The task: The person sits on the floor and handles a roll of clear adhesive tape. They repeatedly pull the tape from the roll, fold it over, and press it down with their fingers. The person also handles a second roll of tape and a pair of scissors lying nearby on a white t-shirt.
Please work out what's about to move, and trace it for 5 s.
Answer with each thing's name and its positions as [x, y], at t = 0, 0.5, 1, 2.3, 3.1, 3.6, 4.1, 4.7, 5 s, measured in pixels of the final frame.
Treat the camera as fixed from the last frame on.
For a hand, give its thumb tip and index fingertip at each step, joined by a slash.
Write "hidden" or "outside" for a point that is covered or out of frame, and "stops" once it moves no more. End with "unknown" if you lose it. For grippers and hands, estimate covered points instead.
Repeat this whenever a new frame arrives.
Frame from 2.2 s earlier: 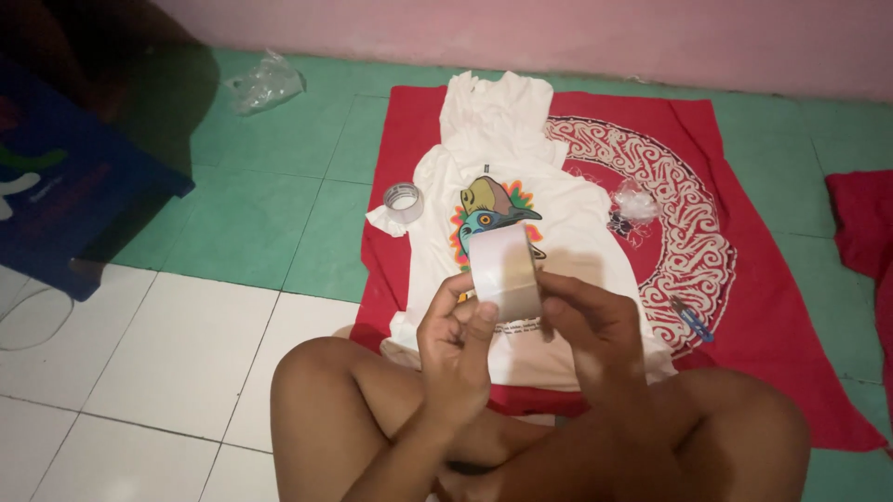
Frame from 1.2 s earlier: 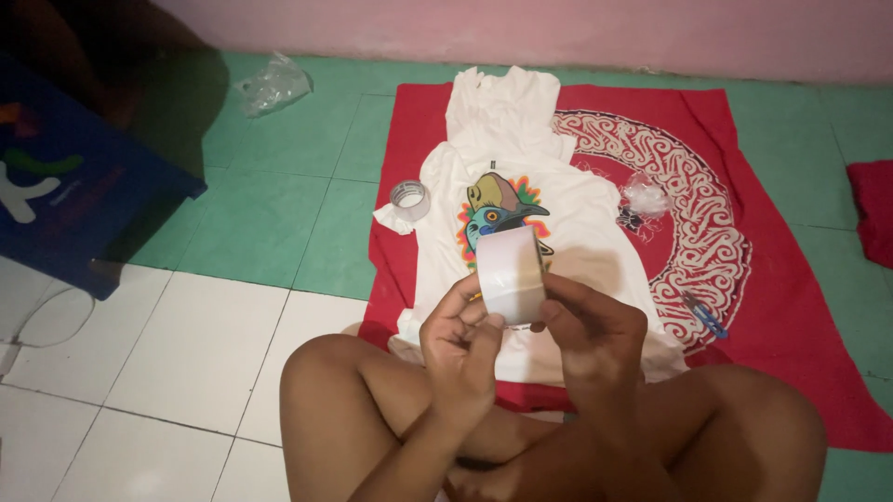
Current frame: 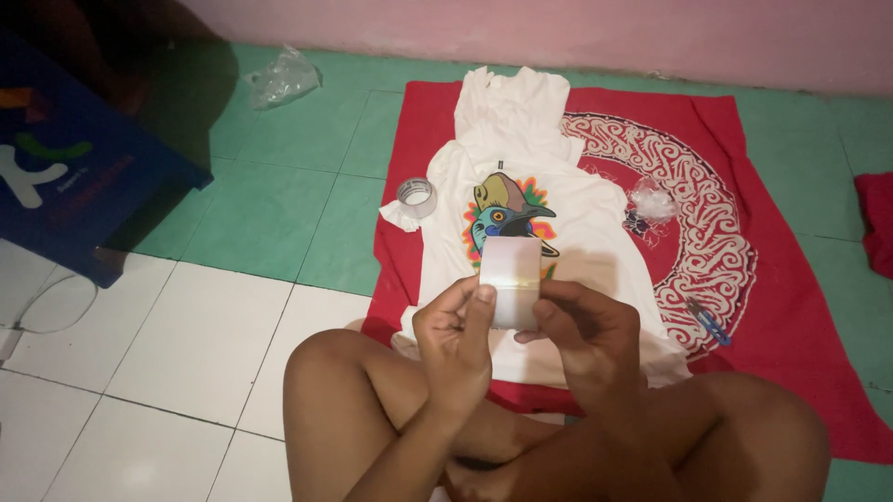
roll of clear tape: [509, 282] [512, 278] [512, 276] [529, 257] [494, 266] [494, 264] [500, 261] [561, 251] [682, 257]
left hand: [486, 286]/[508, 287] [489, 300]/[512, 282] [485, 297]/[512, 295] [511, 288]/[482, 269] [448, 282]/[452, 231] [463, 298]/[472, 221] [453, 266]/[462, 237] [470, 246]/[467, 240] [422, 234]/[399, 202]
right hand: [539, 304]/[527, 291] [542, 301]/[534, 287] [538, 301]/[532, 290] [537, 283]/[533, 287] [503, 320]/[563, 262] [514, 302]/[541, 244] [507, 299]/[547, 238] [558, 258]/[569, 238] [672, 254]/[681, 259]

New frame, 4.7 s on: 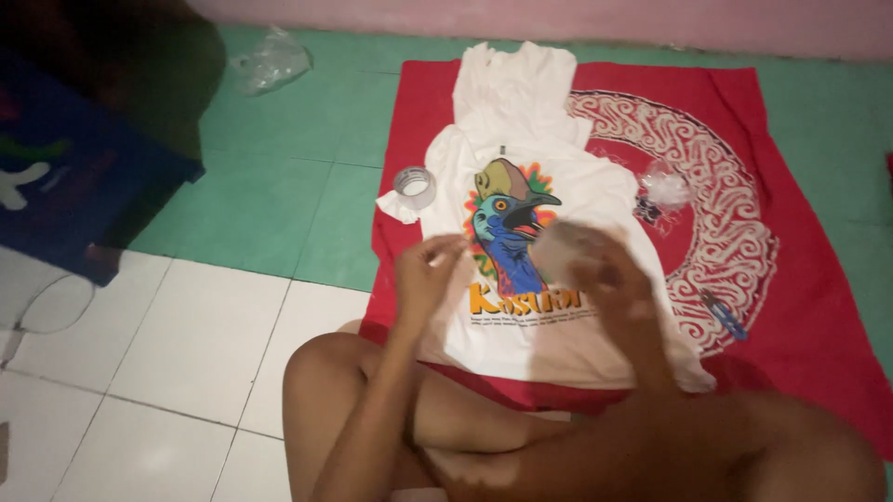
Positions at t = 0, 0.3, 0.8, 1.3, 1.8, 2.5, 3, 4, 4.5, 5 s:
roll of clear tape: [565, 251] [695, 247] [733, 276] [724, 265] stops
roll of clear tape: [414, 187] [414, 187] [409, 184] [502, 208] [489, 198] [491, 176] [462, 179] [457, 190] [484, 171] [497, 173]
left hand: [468, 243]/[466, 237] [421, 226]/[395, 193] [414, 211]/[406, 205] [497, 250]/[488, 231] [479, 246]/[463, 198] [473, 231]/[475, 196] [423, 212]/[474, 203] [404, 219]/[461, 224] [497, 232]/[480, 179] [515, 239]/[486, 192]
right hand: [562, 258]/[573, 236] [685, 245]/[694, 249] [696, 269]/[732, 277] [493, 271]/[526, 190] [496, 259]/[513, 202] [503, 252]/[520, 197] [475, 257]/[492, 210] [460, 274]/[481, 214] [483, 259]/[533, 200] [487, 250]/[541, 196]

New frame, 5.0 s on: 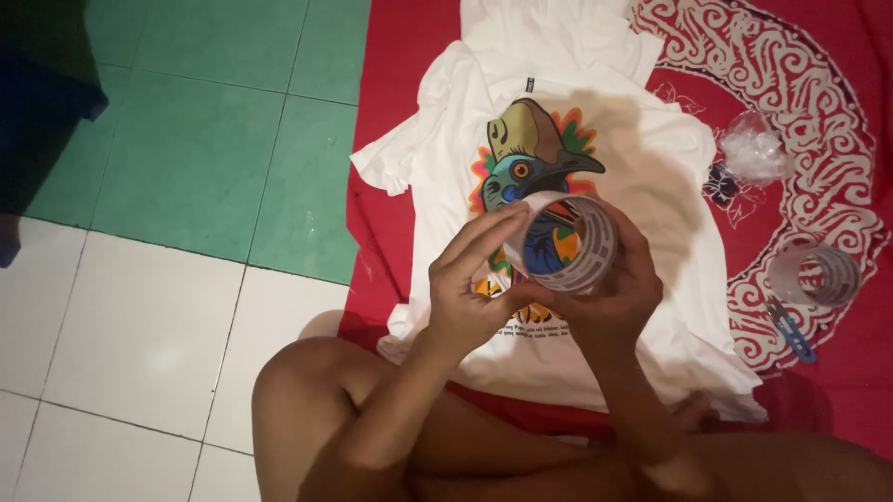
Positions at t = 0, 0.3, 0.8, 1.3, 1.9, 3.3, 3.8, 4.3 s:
roll of clear tape: [562, 241] [549, 242] [541, 257] [552, 254] [542, 234] [557, 245] [563, 257] [565, 257]
left hand: [563, 293]/[523, 216] [543, 289]/[525, 197] [527, 313]/[527, 206] [525, 298]/[526, 207] [504, 242]/[495, 231] [524, 267]/[521, 211] [533, 283]/[515, 234] [533, 282]/[516, 228]
right hand: [515, 290]/[603, 208] [514, 287]/[590, 206] [518, 319]/[556, 209] [568, 308]/[579, 208] [557, 276]/[587, 203] [571, 280]/[601, 207] [575, 287]/[608, 216] [578, 286]/[605, 215]

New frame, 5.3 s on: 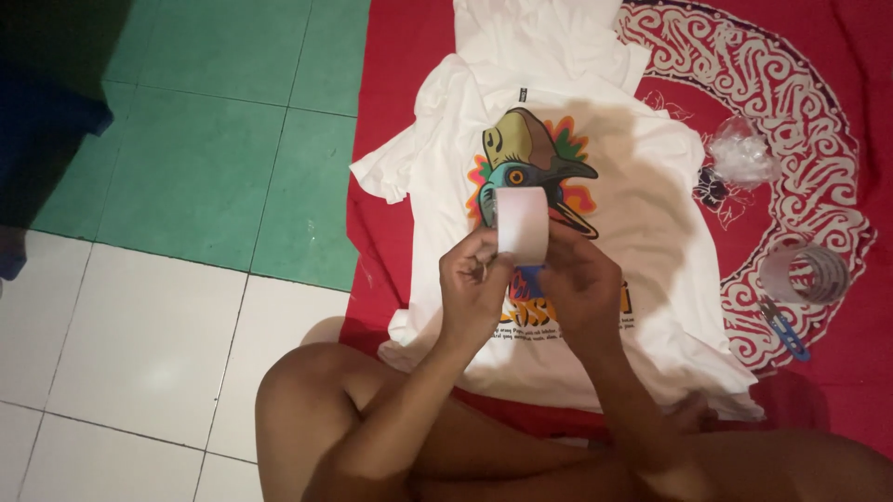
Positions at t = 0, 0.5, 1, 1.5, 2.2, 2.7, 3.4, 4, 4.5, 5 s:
roll of clear tape: [520, 226] [534, 232] [552, 228] [534, 230] [533, 232] [543, 229] [537, 228] [533, 233] [533, 236] [537, 244]
left hand: [509, 258]/[523, 248] [529, 267]/[542, 264] [530, 277]/[540, 258] [518, 267]/[523, 266] [521, 265]/[525, 266] [527, 274]/[525, 271] [521, 269]/[523, 263] [521, 264]/[520, 278] [522, 268]/[496, 189] [514, 282]/[542, 228]
right hand: [533, 271]/[533, 230] [543, 263]/[538, 255] [564, 267]/[552, 249] [550, 265]/[537, 258] [541, 263]/[529, 255] [559, 266]/[544, 251] [550, 250]/[545, 253] [548, 260]/[536, 256] [544, 258]/[533, 259] [555, 270]/[553, 214]

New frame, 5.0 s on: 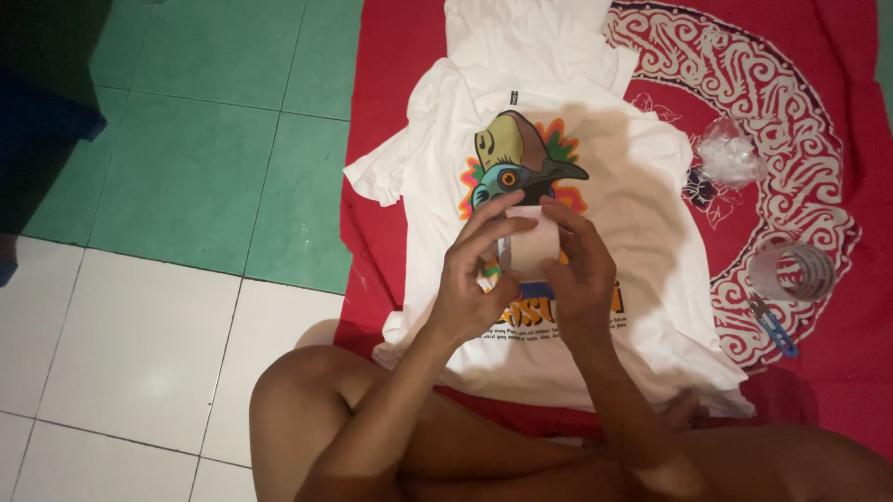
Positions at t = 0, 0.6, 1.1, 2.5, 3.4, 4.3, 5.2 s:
roll of clear tape: [530, 241] [536, 248] [532, 251] [518, 234] [518, 228] [523, 226] [519, 248]
left hand: [508, 279]/[535, 225] [514, 281]/[536, 221] [516, 285]/[530, 260] [533, 288]/[476, 170] [508, 266]/[485, 181] [515, 271]/[486, 194] [481, 257]/[503, 196]
right hand: [548, 267]/[546, 212] [555, 272]/[553, 234] [552, 274]/[547, 236] [560, 247]/[556, 199] [524, 264]/[555, 190] [510, 277]/[571, 222] [540, 279]/[565, 223]

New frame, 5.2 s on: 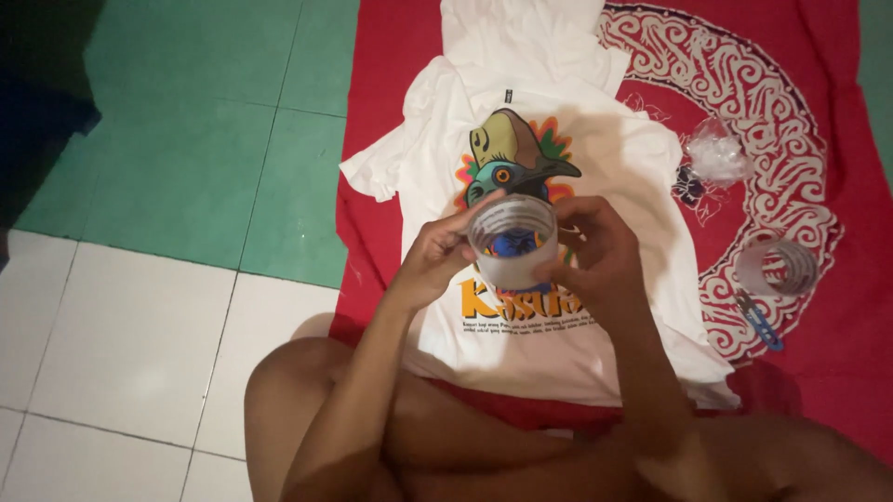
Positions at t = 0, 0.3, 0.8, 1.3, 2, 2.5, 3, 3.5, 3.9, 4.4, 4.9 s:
roll of clear tape: [776, 268] [776, 268] [776, 268] [776, 268] [776, 268] [776, 268] [776, 268] [776, 268] [776, 268] [736, 256] [609, 276]
roll of clear tape: [512, 241] [513, 267] [508, 235] [503, 232] [503, 227] [520, 229] [512, 212] [506, 212] [509, 222] [378, 214] [404, 257]
left hand: [475, 249]/[496, 191] [481, 226]/[510, 238] [504, 234]/[514, 231] [491, 203]/[508, 221] [470, 213]/[506, 233] [479, 215]/[523, 231] [459, 206]/[496, 203] [501, 236]/[503, 197] [493, 221]/[494, 191] [400, 219]/[349, 200] [521, 319]/[494, 248]
right hand: [532, 271]/[557, 217] [532, 292]/[533, 236] [531, 254]/[521, 229] [548, 260]/[528, 228] [545, 266]/[538, 243] [562, 245]/[553, 207] [550, 249]/[538, 204] [547, 242]/[534, 214] [552, 214]/[538, 199] [724, 270]/[741, 260] [580, 287]/[605, 277]

